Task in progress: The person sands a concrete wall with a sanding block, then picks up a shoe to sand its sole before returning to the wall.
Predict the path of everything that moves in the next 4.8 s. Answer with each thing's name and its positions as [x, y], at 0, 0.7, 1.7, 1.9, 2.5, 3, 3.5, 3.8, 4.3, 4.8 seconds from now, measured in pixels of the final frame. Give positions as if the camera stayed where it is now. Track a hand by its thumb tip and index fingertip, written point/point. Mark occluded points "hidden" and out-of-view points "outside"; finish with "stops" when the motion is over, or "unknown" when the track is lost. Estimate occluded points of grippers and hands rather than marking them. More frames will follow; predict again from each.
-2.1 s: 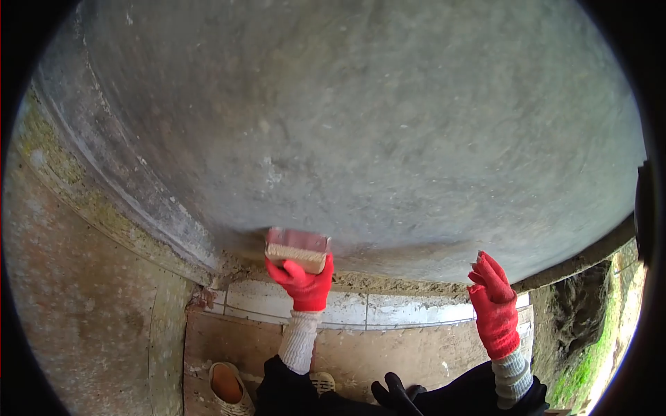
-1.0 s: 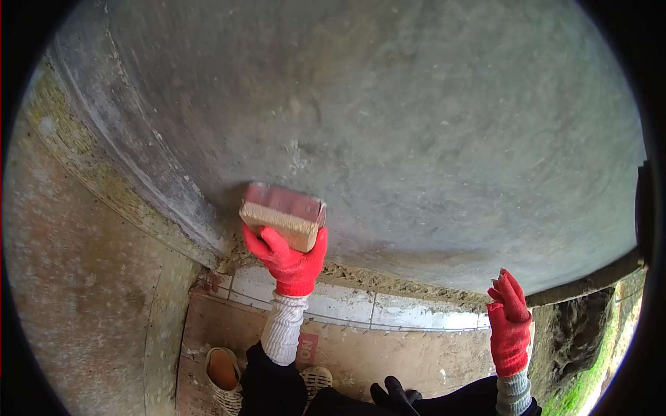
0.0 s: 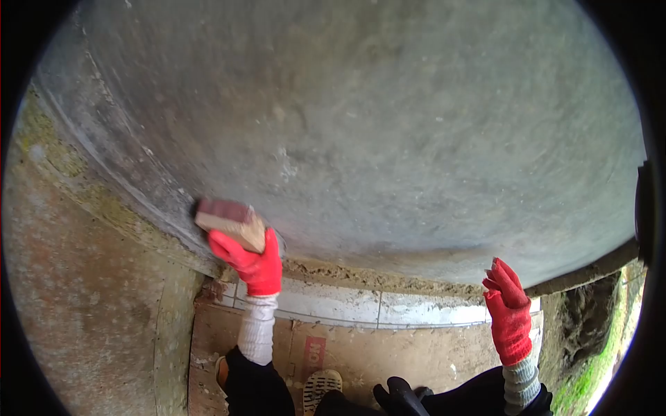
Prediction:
wooden sanding block with red sandpaper: [230, 224] [257, 233] [379, 244] [372, 259] [386, 252] [398, 265] [487, 259] [509, 278] [560, 270] [554, 270]
left hand: [270, 230]/[209, 227] [293, 235]/[235, 236] [397, 249]/[334, 229] [394, 261]/[346, 251] [405, 261]/[343, 246] [421, 277]/[373, 258] [470, 299]/[490, 270] [481, 321]/[500, 298] [470, 344]/[482, 338] [473, 342]/[482, 338]
right hand: [488, 294]/[492, 264] [486, 294]/[492, 266] [490, 300]/[500, 271] [496, 299]/[507, 268] [504, 300]/[513, 271] [487, 299]/[502, 274] [471, 269]/[510, 270] [478, 273]/[526, 286] [536, 261]/[570, 278] [534, 266]/[566, 279]

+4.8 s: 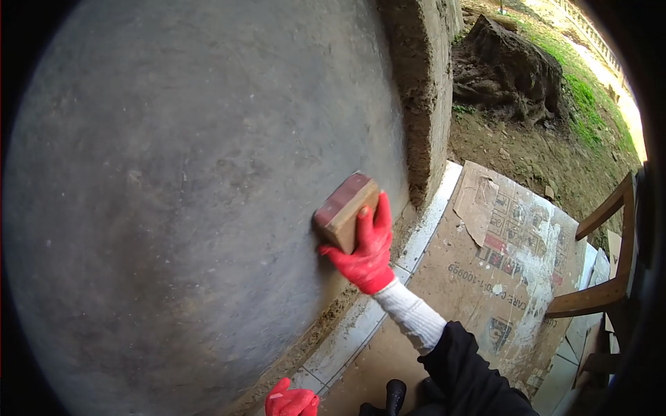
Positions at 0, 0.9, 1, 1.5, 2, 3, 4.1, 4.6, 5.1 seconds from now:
wooden sanding block with red sandpaper: [347, 211] [342, 240] [390, 208] [380, 221] [372, 235] outside outside outside [324, 395]
cream perforated slip-on shoe: outside outside outside outside outside outside [320, 400] [348, 348] [348, 348]
left hand: [313, 400]/[309, 396] [288, 396]/[287, 391] [274, 413]/[270, 409] outside/[257, 414] outside outside outside outside/[349, 408] outside
right hand: [325, 243]/[369, 196] [331, 256]/[371, 219] [386, 192]/[420, 178] [374, 212]/[411, 194] [359, 223]/[395, 208] outside outside outside/[262, 412] [300, 393]/[307, 371]

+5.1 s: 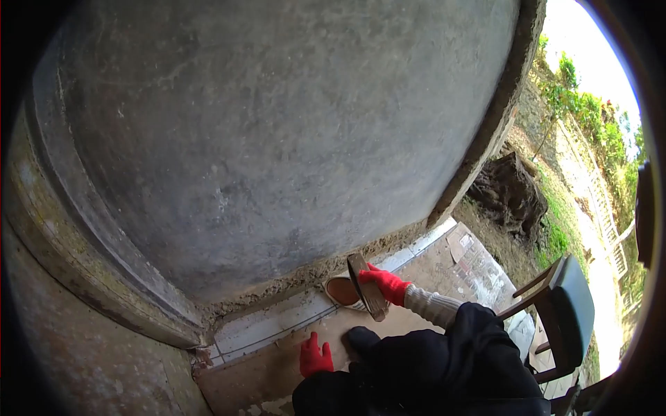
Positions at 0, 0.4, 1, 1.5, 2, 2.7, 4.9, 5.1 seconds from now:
wooden sanding block with red sandpaper: [367, 286] [369, 297] [365, 289] [386, 305] [403, 320] [431, 306] hidden hidden
cream perforated slip-on shoe: [349, 293] [349, 293] [365, 281] [371, 279] [365, 300] [372, 298] hidden [418, 330]
left hand: [329, 342]/[314, 331] [334, 294]/[332, 282] [329, 274]/[337, 263] [350, 289]/[343, 287] [360, 326]/[351, 305] [364, 313]/[360, 304] [377, 355]/[372, 342] [358, 356]/[352, 342]
right hand: [360, 271]/[357, 267] [371, 283]/[368, 279] [355, 283]/[348, 285] [379, 302]/[375, 297] [402, 318]/[389, 313] [434, 295]/[425, 298] unknown

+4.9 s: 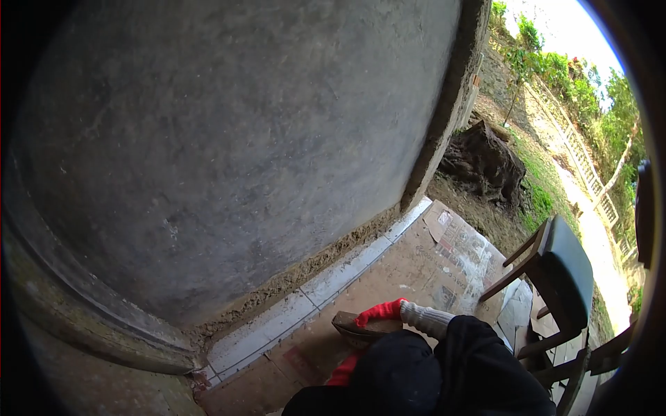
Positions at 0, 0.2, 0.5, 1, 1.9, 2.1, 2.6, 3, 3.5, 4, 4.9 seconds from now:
wooden sanding block with red sandpaper: hidden hidden [388, 246] [402, 127] [412, 166] [395, 189] [391, 180] [400, 179] [397, 178] [391, 178] [391, 183]
left hand: [368, 351]/[361, 339] [347, 356]/[339, 343] [299, 343]/[289, 331] [286, 280]/[275, 262] [290, 174]/[294, 151] [292, 173]/[297, 151] [295, 173]/[293, 154] [298, 176]/[285, 168] [297, 177]/[288, 168] [296, 179]/[287, 165] [291, 179]/[279, 169]

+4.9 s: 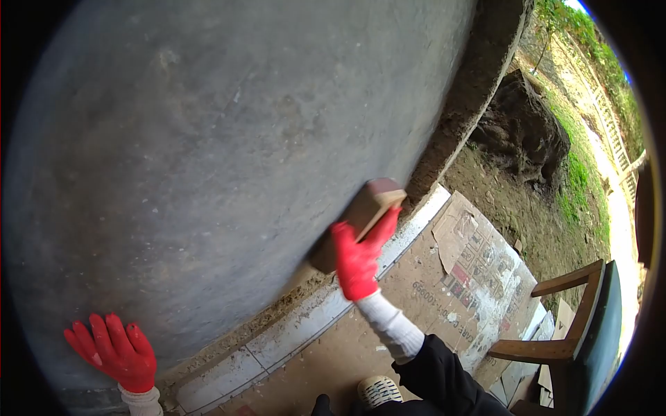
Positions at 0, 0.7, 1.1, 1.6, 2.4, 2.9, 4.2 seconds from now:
wooden sanding block with red sandpaper: [359, 223] [360, 209] [355, 215] [360, 216] [314, 251] [337, 240] [167, 341]
left hand: [123, 322]/[104, 309] [124, 322]/[105, 310] [125, 321]/[107, 309] [127, 321]/[106, 306] [130, 320]/[111, 304] [133, 319]/[116, 304] [203, 350]/[175, 350]
right hand: [341, 221]/[396, 204] [326, 226]/[393, 195] [328, 231]/[385, 206] [340, 224]/[389, 196] [289, 272]/[333, 255] [316, 244]/[375, 216] [181, 359]/[154, 366]

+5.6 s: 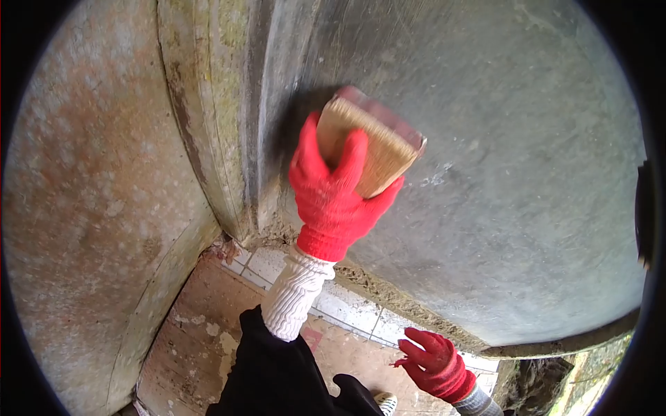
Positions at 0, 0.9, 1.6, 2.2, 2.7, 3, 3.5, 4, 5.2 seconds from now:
wooden sanding block with red sandpaper: [367, 140] [366, 178] [334, 203] [394, 217] [340, 219] [348, 195] [331, 208] [362, 238] [461, 287]
left hand: [382, 179]/[349, 140] [376, 200]/[354, 176] [364, 214]/[329, 192] [397, 234]/[382, 212] [366, 228]/[336, 206] [367, 210]/[328, 186] [359, 219]/[319, 196] [383, 246]/[357, 228] [467, 300]/[461, 274]
right hand: [403, 361]/[400, 343] [408, 362]/[408, 345] [473, 309]/[484, 289] [493, 298]/[511, 274] [488, 304]/[503, 280] [485, 304]/[501, 280] [481, 306]/[497, 283] [477, 310]/[494, 288] [432, 305]/[466, 302]

